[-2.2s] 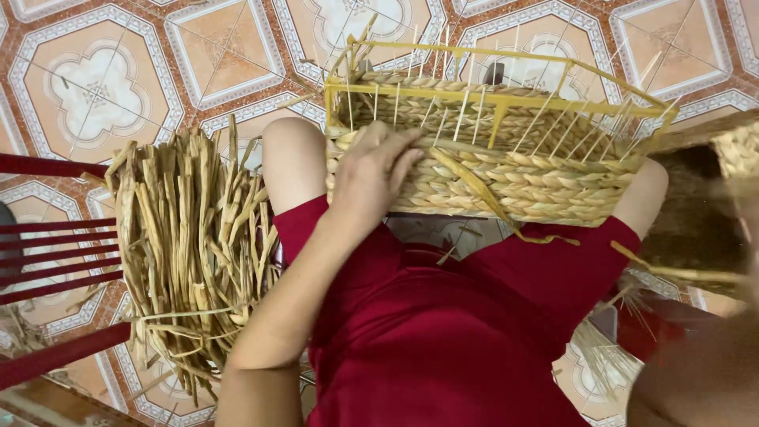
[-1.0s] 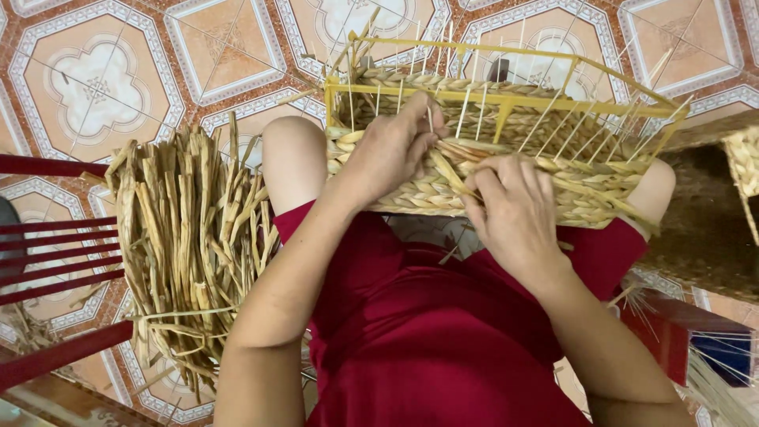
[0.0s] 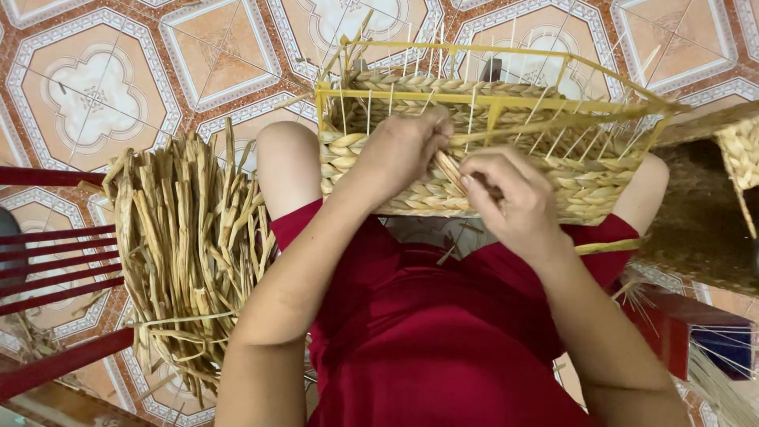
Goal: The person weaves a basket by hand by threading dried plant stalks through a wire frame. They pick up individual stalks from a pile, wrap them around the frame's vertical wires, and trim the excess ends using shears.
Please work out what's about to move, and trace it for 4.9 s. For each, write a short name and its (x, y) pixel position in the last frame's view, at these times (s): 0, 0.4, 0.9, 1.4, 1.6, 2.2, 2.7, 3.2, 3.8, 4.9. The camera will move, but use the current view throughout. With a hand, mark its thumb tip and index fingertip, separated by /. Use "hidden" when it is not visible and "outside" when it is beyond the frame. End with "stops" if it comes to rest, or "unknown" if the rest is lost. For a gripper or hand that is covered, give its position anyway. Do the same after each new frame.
dried plant stalk: (551, 122) (499, 155) (485, 155) (476, 172) (479, 177) (475, 206) (474, 195) (508, 145) (468, 100) (541, 162)
dried plant stalk: (463, 180) (492, 208) (488, 181) (563, 152) (564, 164) (587, 203) (578, 185) (518, 180) (587, 205) (527, 189)
left hand: (446, 137)/(444, 134) (460, 135)/(457, 142) (457, 166)/(466, 122) (464, 152)/(460, 140) (460, 152)/(459, 141) (481, 150)/(483, 146) (471, 148)/(472, 123) (490, 160)/(480, 152) (485, 145)/(482, 132) (459, 143)/(472, 125)
right hand: (474, 171)/(476, 160) (512, 164)/(525, 159) (479, 193)/(488, 171) (489, 157)/(488, 132) (484, 147)/(486, 128) (488, 168)/(501, 148) (478, 190)/(494, 179) (518, 141)/(527, 142) (518, 142)/(511, 117) (625, 169)/(613, 162)

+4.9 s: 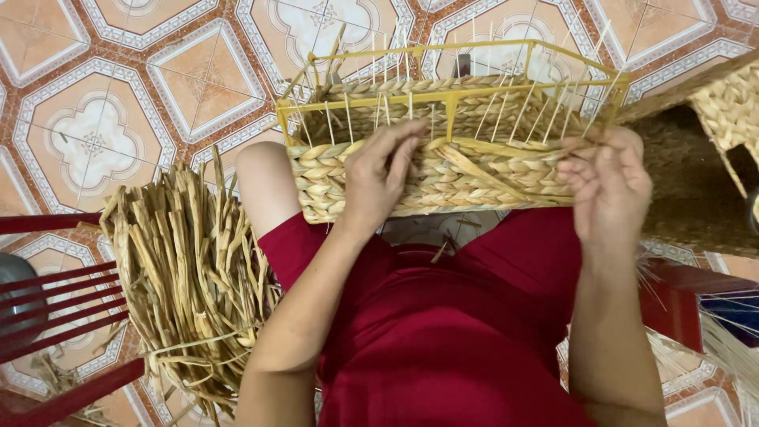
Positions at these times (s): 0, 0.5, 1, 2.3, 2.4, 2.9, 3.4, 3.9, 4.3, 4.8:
dried plant stalk: (510, 149) (524, 161) (471, 172) (484, 181) (510, 173) (510, 143) (528, 115) (533, 118) (554, 148) (569, 135)
dried plant stalk: (492, 179) (533, 137) (544, 170) (568, 163) (530, 158) (593, 193) (520, 179) (516, 178) (543, 178) (543, 178)
left hand: (421, 143)/(430, 124) (459, 150)/(461, 140) (456, 154)/(457, 146) (481, 142)/(480, 139) (490, 162)/(489, 155) (477, 159)/(476, 147) (496, 153)/(505, 143) (499, 158)/(501, 150) (468, 145)/(482, 119) (337, 190)/(338, 174)
right hand: (593, 146)/(580, 141) (574, 176)/(575, 162) (481, 158)/(477, 147) (495, 205)/(514, 185) (507, 190)/(518, 180) (498, 155)/(498, 142) (539, 162)/(552, 130) (519, 155)/(529, 151) (641, 146)/(642, 133) (673, 168)/(662, 172)

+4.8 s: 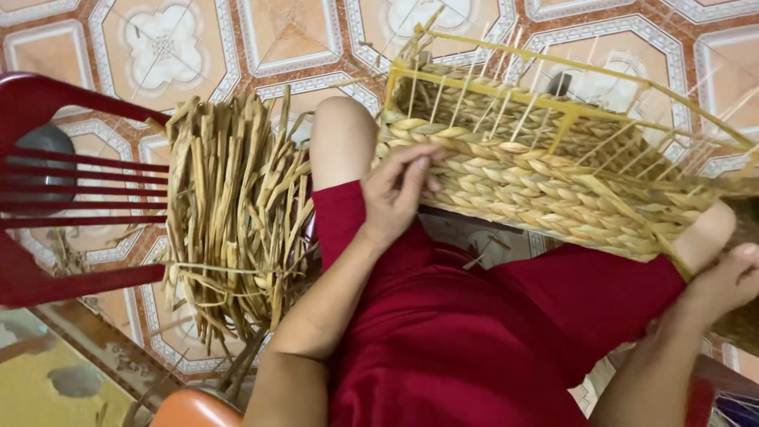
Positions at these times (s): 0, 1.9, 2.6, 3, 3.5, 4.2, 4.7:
woven basket with yellow wire frame: (551, 154) (546, 146) (540, 146) (542, 146) (543, 146) (534, 144) (530, 142)
dried plant stalk: (646, 184) (603, 172) hidden hidden hidden hidden hidden
dried plant stalk: (629, 213) (640, 218) (582, 209) (574, 195) (614, 185) (659, 165) (634, 183)
dried plant stalk: hidden hidden (720, 254) (737, 239) outside (601, 207) (637, 228)
left hand: (422, 161)/(431, 145) (588, 171)/(603, 154) (563, 189)/(566, 180) (579, 162)/(575, 153) (600, 191)/(599, 178) (597, 168)/(594, 163) (599, 160)/(606, 156)

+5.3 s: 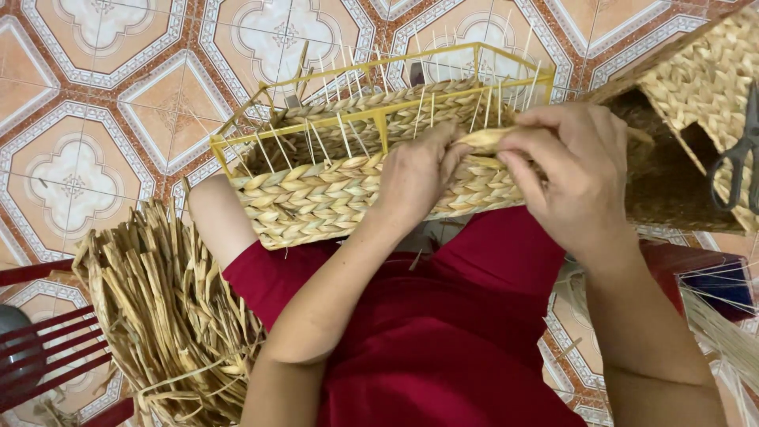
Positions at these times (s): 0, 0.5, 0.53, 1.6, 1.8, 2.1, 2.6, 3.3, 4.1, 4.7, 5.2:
dried plant stalk: (484, 161) (471, 168) (471, 168) (472, 165) (479, 163) (487, 158) (530, 92) (521, 147) (515, 136) hidden hidden
dried plant stalk: (504, 136) (539, 116) (539, 115) (510, 140) (503, 140) (505, 144) (496, 151) (494, 170) (523, 179) (567, 114) (562, 125)
left hand: (470, 155)/(461, 143) (451, 154)/(445, 144) (451, 154)/(445, 145) (446, 132)/(448, 126) (469, 142)/(459, 115) (470, 131)/(462, 129) (481, 142)/(466, 140) (480, 139)/(484, 132) (475, 160)/(484, 117) (487, 147)/(476, 141) (487, 147)/(485, 139)
right hand: (496, 154)/(506, 147) (475, 137)/(474, 122) (478, 136)/(474, 123) (513, 164)/(534, 147) (481, 184)/(501, 162) (504, 174)/(510, 167) (508, 153)/(506, 145) (508, 162)/(529, 133) (525, 196)/(537, 176) (513, 137)/(509, 121) (509, 134)/(508, 119)

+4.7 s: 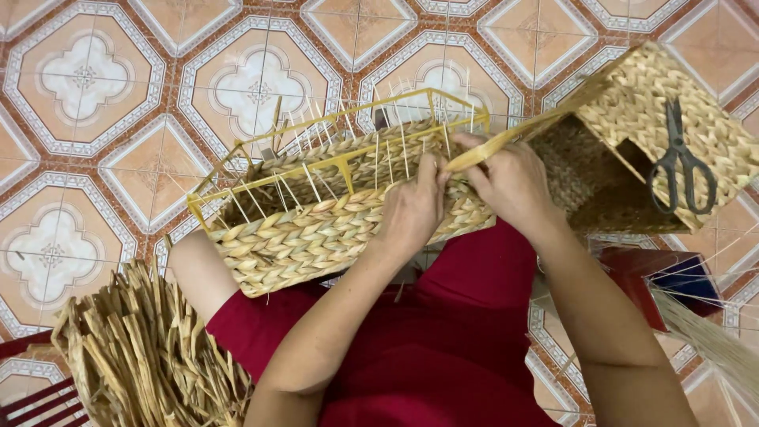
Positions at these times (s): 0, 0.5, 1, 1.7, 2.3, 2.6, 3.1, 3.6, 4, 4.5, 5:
dried plant stalk: hidden hidden (470, 184) (474, 185) (504, 157) (554, 129) (500, 115) (495, 157) (499, 144) (498, 153) (498, 161)
dried plant stalk: (510, 135) (508, 145) (482, 169) (480, 163) (479, 164) (478, 165) (481, 178) (499, 187) (493, 178) (506, 112) (459, 90)
left hand: (445, 171)/(435, 167) (444, 172)/(442, 164) (446, 164)/(448, 161) (459, 167)/(448, 138) (471, 168)/(461, 164) (459, 161)/(449, 162) (463, 154)/(454, 149) (487, 160)/(481, 147) (455, 157)/(455, 133) (495, 181)/(478, 176) (477, 147)/(472, 143)
right hand: (467, 160)/(461, 146) (464, 157)/(461, 145) (502, 167)/(502, 140) (465, 210)/(485, 179) (514, 158)/(513, 145) (514, 168)/(507, 160) (508, 153)/(498, 151) (501, 162)/(510, 149) (513, 177)/(516, 167) (496, 147)/(500, 134) (494, 130)/(487, 97)

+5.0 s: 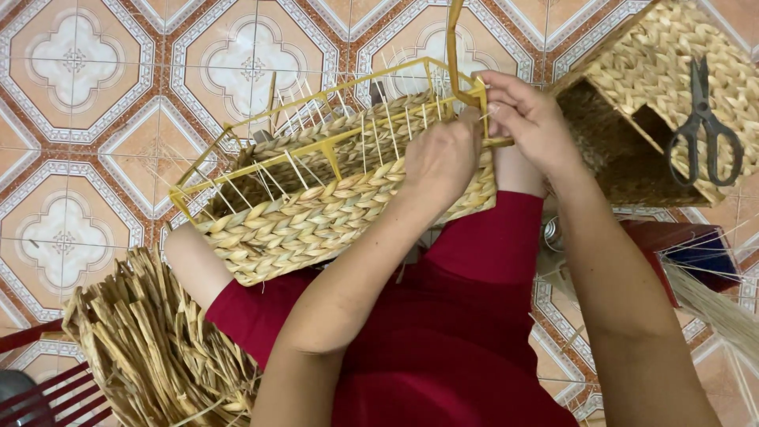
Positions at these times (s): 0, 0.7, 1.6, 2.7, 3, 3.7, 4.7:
woven basket with yellow wire frame: (337, 173) (335, 173) (337, 172) (328, 150) (427, 171) (359, 217) (345, 239)
dried plant stalk: (498, 141) (500, 141) (508, 140) (477, 59) (408, 246) (343, 345) (338, 357)
dried plant stalk: (454, 65) (388, 96) (567, 106) (513, 71) (413, 146) (382, 258) (347, 235)
left hand: (475, 127)/(470, 123) (434, 151)/(444, 140) (469, 149)/(488, 111) (376, 58)/(363, 41) (254, 205)/(249, 194) (265, 298)/(245, 289) (265, 284)/(263, 275)
right hand: (495, 107)/(487, 72) (518, 97)/(512, 99) (527, 143)/(525, 132) (544, 107)/(531, 77) (546, 182)/(530, 125) (466, 257)/(493, 208) (320, 284)/(310, 279)

